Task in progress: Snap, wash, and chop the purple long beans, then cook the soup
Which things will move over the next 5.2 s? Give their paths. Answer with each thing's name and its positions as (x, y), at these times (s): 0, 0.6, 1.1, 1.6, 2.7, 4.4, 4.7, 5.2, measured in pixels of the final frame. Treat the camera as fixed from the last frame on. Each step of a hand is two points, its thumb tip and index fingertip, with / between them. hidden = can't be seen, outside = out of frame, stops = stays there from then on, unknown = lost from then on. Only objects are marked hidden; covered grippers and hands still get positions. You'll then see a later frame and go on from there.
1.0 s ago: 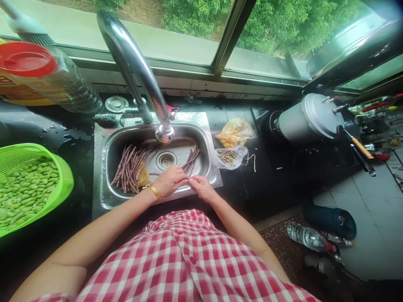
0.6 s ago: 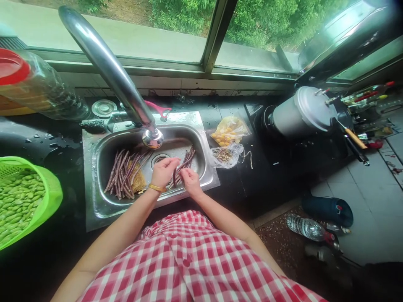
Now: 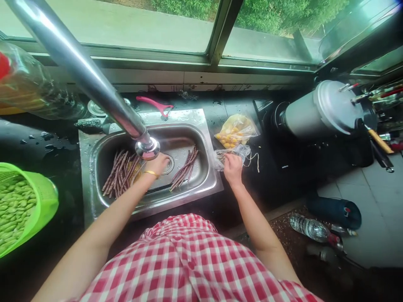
purple long bean: hidden (174, 169) (149, 167) (184, 183) (163, 171) hidden hidden hidden
purple long bean: hidden hidden hidden hidden hidden hidden (188, 158) (183, 167)
left hand: (178, 162)/(177, 162) (190, 173)/(195, 169) (187, 192)/(187, 189) (184, 184)/(186, 183) (183, 193)/(186, 190) (190, 157)/(188, 157) (191, 158)/(189, 157) (191, 165)/(196, 162)
right hand: (226, 159)/(222, 156) (201, 167)/(199, 178) (186, 189)/(190, 197) (188, 184)/(185, 192) (182, 192)/(186, 198) (199, 169)/(198, 173) (202, 172)/(201, 176) (203, 168)/(199, 173)

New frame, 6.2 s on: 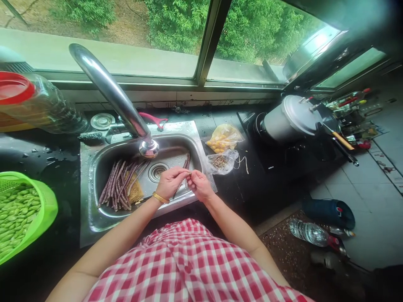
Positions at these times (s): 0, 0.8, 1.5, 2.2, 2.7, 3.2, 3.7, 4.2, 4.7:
purple long bean: (184, 174) (175, 189) (173, 174) (119, 175) hidden hidden hidden hidden hidden
purple long bean: hidden hidden hidden hidden hidden (178, 174) (159, 176) (180, 185) (168, 183)
left hand: (188, 174)/(191, 174) (162, 158)/(165, 158) (184, 193)/(188, 190) (121, 163)/(122, 162) (184, 166)/(185, 167) (183, 173)/(188, 167) (184, 192)/(189, 188) (185, 185)/(187, 185) (154, 159)/(156, 160)
right hand: (192, 172)/(189, 179) (190, 183)/(187, 189) (185, 191)/(185, 198) (180, 182)/(178, 184) (195, 172)/(194, 178) (193, 170)/(190, 177) (188, 191)/(187, 194) (187, 190)/(189, 191) (192, 186)/(188, 188)

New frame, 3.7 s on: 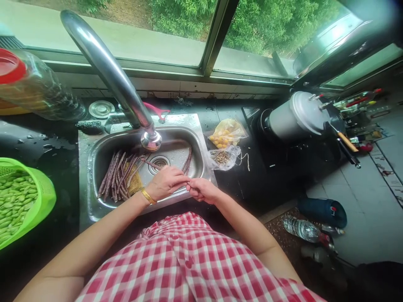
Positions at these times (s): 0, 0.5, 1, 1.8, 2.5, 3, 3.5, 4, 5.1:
purple long bean: (160, 169) (182, 179) (169, 176) (165, 175) (179, 185) (120, 165) hidden hidden hidden
purple long bean: hidden hidden hidden hidden hidden hidden hidden (185, 160) (174, 174)
left hand: (186, 186)/(191, 182) (186, 179)/(189, 179) (156, 151)/(157, 152) (146, 151)/(149, 151) (182, 190)/(185, 185) (119, 152)/(122, 152) (162, 152)/(159, 153) (189, 158)/(189, 157) (178, 153)/(178, 153)
right hand: (189, 185)/(188, 189) (189, 184)/(190, 185) (194, 181)/(190, 182) (180, 192)/(180, 201) (183, 185)/(185, 194) (198, 172)/(194, 174) (225, 157)/(221, 154) (212, 156)/(207, 161) (193, 170)/(192, 172)

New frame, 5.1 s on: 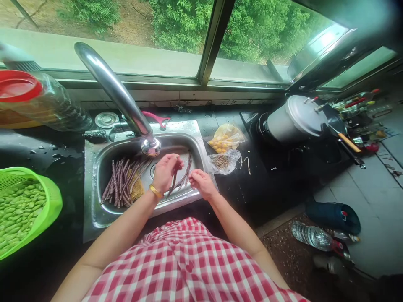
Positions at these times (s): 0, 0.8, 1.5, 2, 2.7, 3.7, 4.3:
purple long bean: (174, 179) (166, 170) (163, 190) hidden hidden hidden hidden
purple long bean: hidden hidden hidden hidden (184, 170) (174, 180) (171, 176)
left hand: (177, 158)/(178, 159) (149, 156)/(149, 153) (163, 172)/(165, 172) (163, 157)/(159, 157) (182, 173)/(189, 169) (164, 152)/(165, 153) unknown
right hand: (192, 174)/(191, 177) (181, 193)/(181, 199) (175, 181)/(173, 186) (202, 173)/(201, 178) (199, 163)/(196, 176) (197, 178)/(195, 179) (186, 188)/(187, 196)

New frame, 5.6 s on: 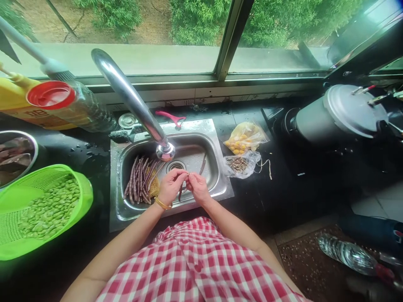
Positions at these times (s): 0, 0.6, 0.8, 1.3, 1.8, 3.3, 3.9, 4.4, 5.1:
purple long bean: hidden hidden hidden (199, 174) (201, 187) (185, 182) (181, 179) (195, 185) hidden
left hand: (186, 175)/(187, 175) (183, 162)/(182, 162) (206, 168)/(203, 166) (199, 177)/(205, 176) (205, 192)/(206, 192) (166, 153)/(164, 157) (167, 157)/(166, 155) (199, 184)/(201, 187) unknown
right hand: (190, 175)/(185, 181) (212, 179)/(210, 181) (216, 176)/(213, 180) (209, 171)/(207, 181) (204, 190)/(206, 196) (200, 184)/(194, 196) (198, 191)/(198, 200) (198, 185)/(198, 191) (238, 159)/(235, 158)

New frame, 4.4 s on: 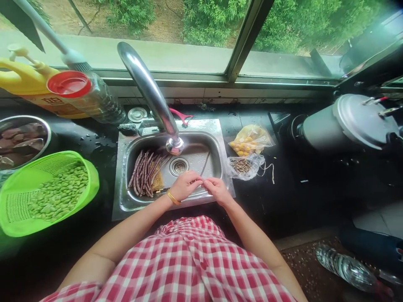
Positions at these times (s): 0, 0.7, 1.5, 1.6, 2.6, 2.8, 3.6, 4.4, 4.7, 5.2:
purple long bean: (205, 165) (205, 165) (189, 160) (188, 165) (195, 177) (196, 171) (149, 157) hidden hidden hidden
clear plastic bag of bean scraps: (244, 166) (244, 166) (244, 166) (244, 166) (244, 166) (244, 166) (244, 166) (245, 164) (262, 169) (325, 205)
right hand: (203, 181)/(202, 188) (243, 160)/(240, 159) (213, 166)/(214, 176) (211, 170)/(213, 177) (208, 194)/(206, 201) (208, 191)/(208, 199) (227, 173)/(224, 179) (259, 161)/(258, 161) (268, 165)/(267, 166) (326, 218)/(315, 213)

